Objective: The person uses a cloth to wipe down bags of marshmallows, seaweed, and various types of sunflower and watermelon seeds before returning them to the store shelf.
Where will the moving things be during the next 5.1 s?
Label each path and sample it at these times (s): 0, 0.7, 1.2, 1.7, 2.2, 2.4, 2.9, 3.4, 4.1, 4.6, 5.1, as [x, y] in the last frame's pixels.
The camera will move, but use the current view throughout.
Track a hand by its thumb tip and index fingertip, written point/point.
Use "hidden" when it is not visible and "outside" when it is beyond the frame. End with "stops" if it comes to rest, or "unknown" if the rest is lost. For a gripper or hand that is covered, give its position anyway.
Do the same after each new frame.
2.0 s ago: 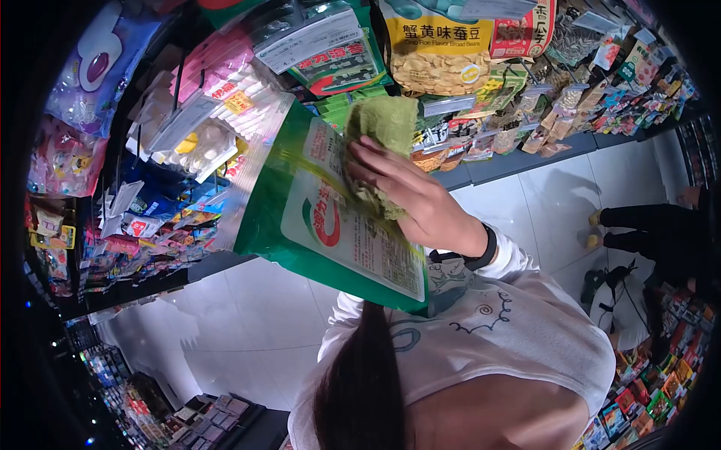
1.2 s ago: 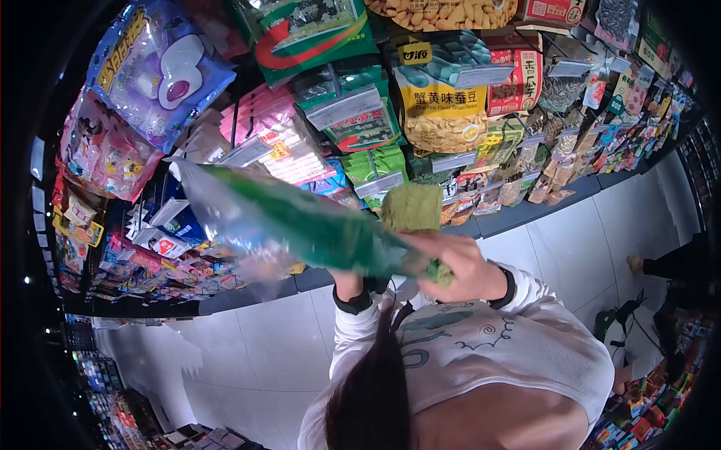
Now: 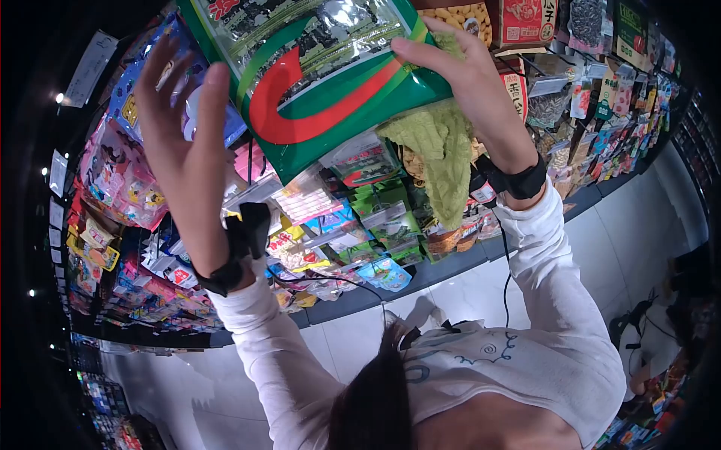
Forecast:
large green seaweed bag: [315, 51] [311, 75] [305, 87] [311, 91] [307, 62] [309, 61] [316, 70] [317, 82] [339, 73] [342, 62] [347, 61]
green cleaning cloth: [439, 152] [414, 164] [411, 160] [410, 161] [403, 140] [407, 138] [435, 142] [456, 141] [456, 142] [456, 134] [459, 134]
left hand: [225, 66]/[182, 36] outside outside outside outside outside outside outside outside unknown
right hand: [398, 49]/[393, 29] [371, 54]/[358, 44] [377, 76]/[366, 55] [388, 91]/[378, 63] [365, 46]/[364, 30] [366, 50]/[361, 33] [401, 70]/[393, 39] [424, 79]/[412, 44] [426, 59]/[412, 34] [425, 42]/[414, 23] [427, 38]/[418, 17]

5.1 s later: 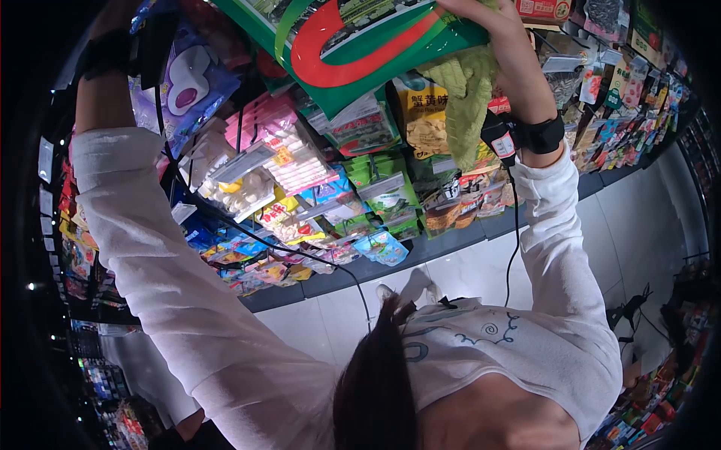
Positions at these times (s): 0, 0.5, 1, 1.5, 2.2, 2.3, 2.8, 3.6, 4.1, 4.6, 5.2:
large green seaweed bag: [344, 17] [352, 16] [341, 6] [333, 6] [321, 21] [311, 19] [309, 25] outside stops
green cleaning cloth: [467, 99] [474, 96] [470, 83] [466, 93] [441, 112] [436, 114] [389, 83] [519, 201] [571, 220] [607, 176] [579, 103]
right hand: outside [444, 1]/outside outside outside [411, 16]/[396, 1] [403, 17]/[389, 8] [349, 36]/[365, 15] [543, 193]/[551, 186] [585, 212]/[587, 207] [613, 157]/[617, 144] [575, 91]/[571, 82]

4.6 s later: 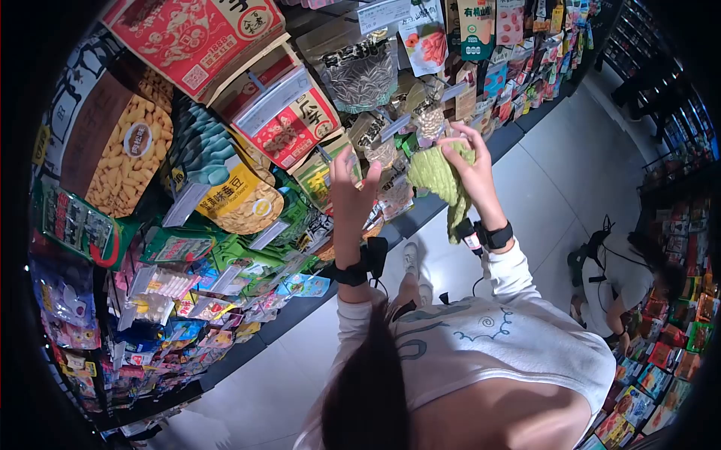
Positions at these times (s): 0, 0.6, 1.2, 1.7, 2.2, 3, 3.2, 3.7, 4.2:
green cleaning cloth: [442, 180] [399, 89] [460, 98] [492, 91] [495, 145] [434, 141] [428, 172] [440, 164] [424, 165]
clear bag of striped sunflower seeds: [358, 71] [363, 66] [392, 69] [422, 58] [417, 116] [385, 162] [389, 160] [404, 157] [368, 159]
left hand: [375, 164]/[352, 147] [363, 84]/[326, 81] [422, 94]/[400, 89] [448, 84]/[423, 80] [460, 157]/[440, 146] [442, 199]/[418, 189] [432, 203]/[408, 193] [441, 205]/[411, 194] [421, 202]/[402, 194]
right hand: [444, 150]/[452, 127] [383, 79]/[384, 66] [431, 76]/[430, 79] [468, 59]/[462, 65] [470, 121]/[457, 114] [433, 167]/[434, 136] [438, 215]/[419, 194] [441, 200]/[435, 169] [438, 186]/[423, 164]

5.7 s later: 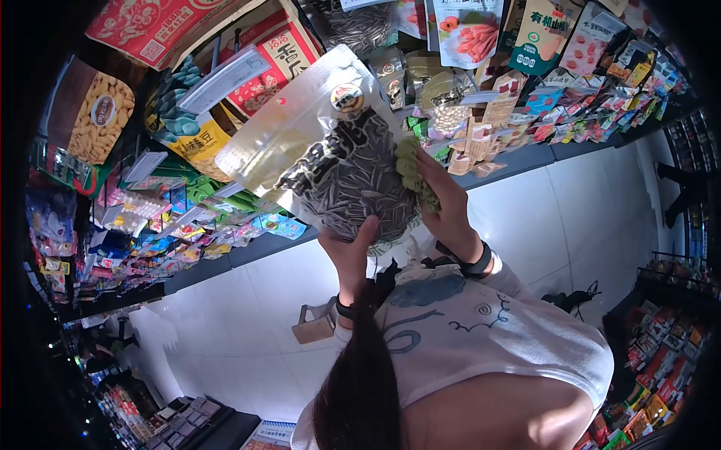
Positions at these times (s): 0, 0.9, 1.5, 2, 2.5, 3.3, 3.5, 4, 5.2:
green cleaning cloth: [412, 171] [431, 202] [392, 171] [380, 214] [454, 261] [452, 177] [439, 176] [450, 260] [409, 190]
clear bag of striped sunflower seeds: [332, 157] [355, 189] [325, 166] [335, 172] [359, 185] [356, 186] [352, 182] [381, 185] [352, 163]
left hand: [373, 217]/[350, 202] [380, 259]/[316, 190] [315, 235]/[332, 189] [307, 236]/[330, 184] [311, 227]/[318, 201] [360, 230]/[330, 201] [347, 218]/[322, 195] [356, 218]/[339, 191] [390, 223]/[368, 182]
right hand: [425, 198]/[416, 158] [425, 231]/[431, 185] [403, 202]/[393, 175] [408, 232]/[384, 216] [443, 208]/[421, 173] [419, 202]/[422, 160] [407, 211]/[405, 177] [419, 166]/[390, 168] [400, 193]/[393, 165]

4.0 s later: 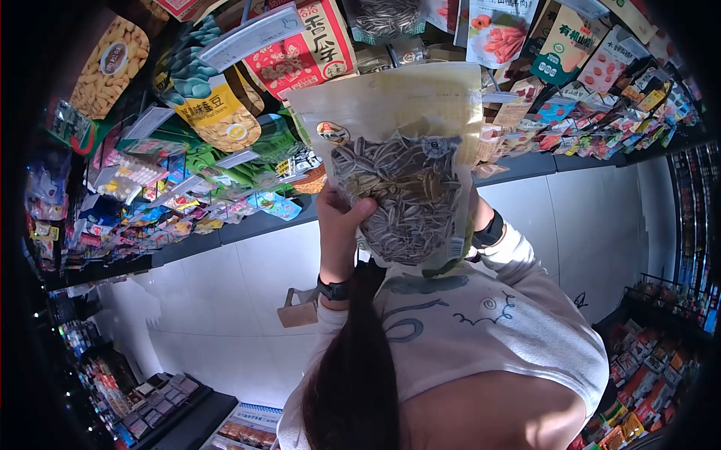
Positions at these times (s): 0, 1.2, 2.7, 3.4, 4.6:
green cleaning cloth: [460, 253] [426, 178] [402, 149] [417, 202] hidden
clear bag of striped sunflower seeds: [400, 169] [371, 144] [373, 165] [363, 164] [442, 125]
left hand: [373, 199]/[356, 169] [403, 209]/[384, 165] [388, 240]/[381, 188] [348, 219]/[362, 190] [439, 165]/[422, 129]
right hand: [439, 155]/[408, 153] [418, 180]/[412, 151] [410, 155]/[416, 140] [429, 211]/[432, 201] [463, 172]/[466, 149]

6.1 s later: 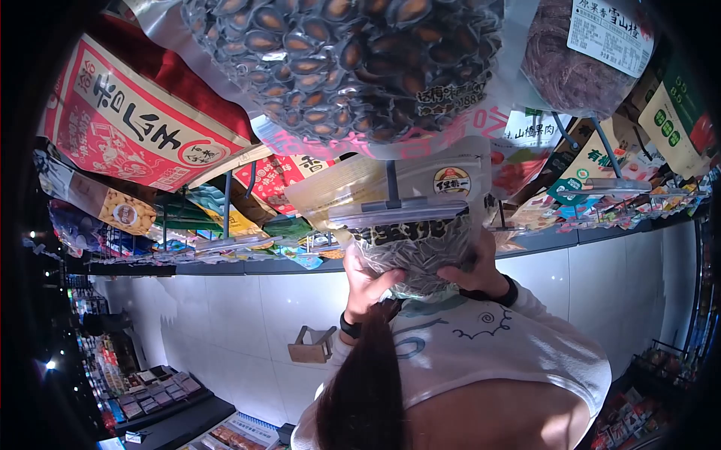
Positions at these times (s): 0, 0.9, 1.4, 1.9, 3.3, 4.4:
green cleaning cloth: hidden hidden hidden hidden [488, 261] [433, 414]
clear bag of striped sunflower seeds: [406, 231] [408, 231] [412, 215] [410, 196] [392, 275] hidden
clear bag of black watermelon seeds: [344, 56] [344, 56] [344, 56] [344, 56] [362, 34] [351, 250]
left hand: [400, 272]/[383, 230] [400, 276]/[370, 230] [401, 254]/[373, 217] [392, 216]/[363, 188] [302, 128]/[233, 80] [361, 409]/[337, 357]
right hand: [437, 272]/[447, 220] [437, 278]/[448, 223] [436, 258]/[449, 207] [425, 227]/[449, 194] [491, 154]/[500, 43] [446, 383]/[478, 390]

